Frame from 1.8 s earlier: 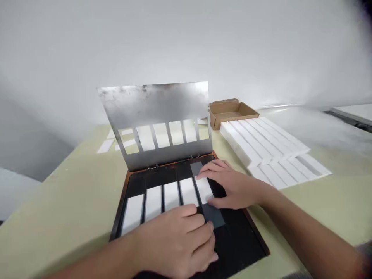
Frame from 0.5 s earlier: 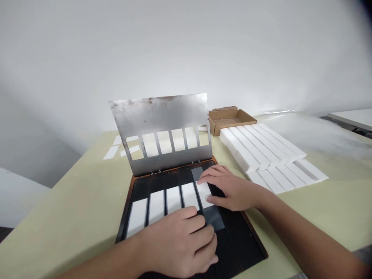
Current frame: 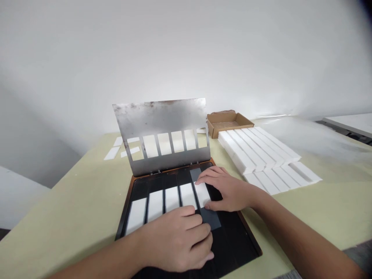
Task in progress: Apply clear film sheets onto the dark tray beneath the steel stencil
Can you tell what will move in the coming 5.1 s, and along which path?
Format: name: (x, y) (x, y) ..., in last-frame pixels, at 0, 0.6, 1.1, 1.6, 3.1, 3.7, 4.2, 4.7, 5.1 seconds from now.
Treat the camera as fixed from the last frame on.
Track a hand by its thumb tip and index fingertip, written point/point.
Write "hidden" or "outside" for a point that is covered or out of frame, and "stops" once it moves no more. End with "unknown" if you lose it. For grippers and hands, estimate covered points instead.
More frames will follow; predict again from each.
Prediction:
left hand: (213, 254)/(209, 239) (213, 254)/(208, 239) (213, 256)/(209, 239) (213, 255)/(209, 238) (214, 256)/(209, 240) (214, 255)/(210, 239) (213, 255)/(210, 239) (213, 250)/(210, 235) (210, 236)/(206, 224)
right hand: (209, 209)/(197, 187) (209, 210)/(197, 188) (209, 209)/(196, 188) (209, 209)/(196, 188) (209, 208)/(197, 188) (209, 208)/(197, 188) (208, 208)/(196, 187) (206, 201)/(196, 188) (213, 228)/(196, 187)

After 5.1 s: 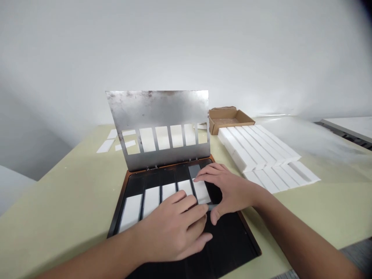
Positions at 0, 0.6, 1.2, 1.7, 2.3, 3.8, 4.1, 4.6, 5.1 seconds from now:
narrow clear film strip: (202, 191) (200, 187) (199, 186) (199, 183) (198, 182) (199, 186) (199, 186) hidden hidden
left hand: (209, 235)/(205, 223) (203, 214)/(204, 206) (207, 231)/(215, 218) (209, 227)/(213, 203) (204, 216)/(204, 196) (205, 215)/(207, 199) (204, 215)/(207, 198) (201, 209)/(206, 200) (197, 204)/(204, 201)
right hand: (212, 226)/(195, 184) (205, 212)/(195, 185) (204, 195)/(195, 184) (203, 187)/(195, 183) (201, 207)/(193, 182) (200, 182)/(196, 178) (200, 185)/(195, 175) (204, 185)/(198, 188) (204, 185)/(199, 189)

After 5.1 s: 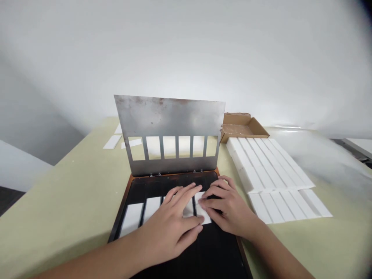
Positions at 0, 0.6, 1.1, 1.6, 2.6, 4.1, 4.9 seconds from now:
left hand: (198, 226)/(205, 222) (201, 234)/(207, 221) (193, 228)/(204, 219) unknown
right hand: (208, 205)/(201, 208) (212, 200)/(207, 209) (206, 216)/(202, 209) (198, 250)/(207, 189) (174, 226)/(175, 192) (173, 216)/(178, 184) (170, 239)/(178, 197)

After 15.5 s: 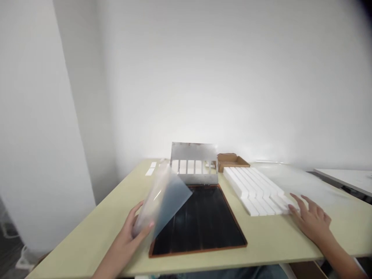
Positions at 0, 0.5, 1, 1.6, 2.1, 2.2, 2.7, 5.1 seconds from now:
large clear film sheet: (163, 200) (181, 190) (196, 182) (192, 187) (196, 190) (195, 188) (191, 187) (194, 200)
right hand: (292, 206)/(293, 195) (290, 211)/(287, 201) unknown

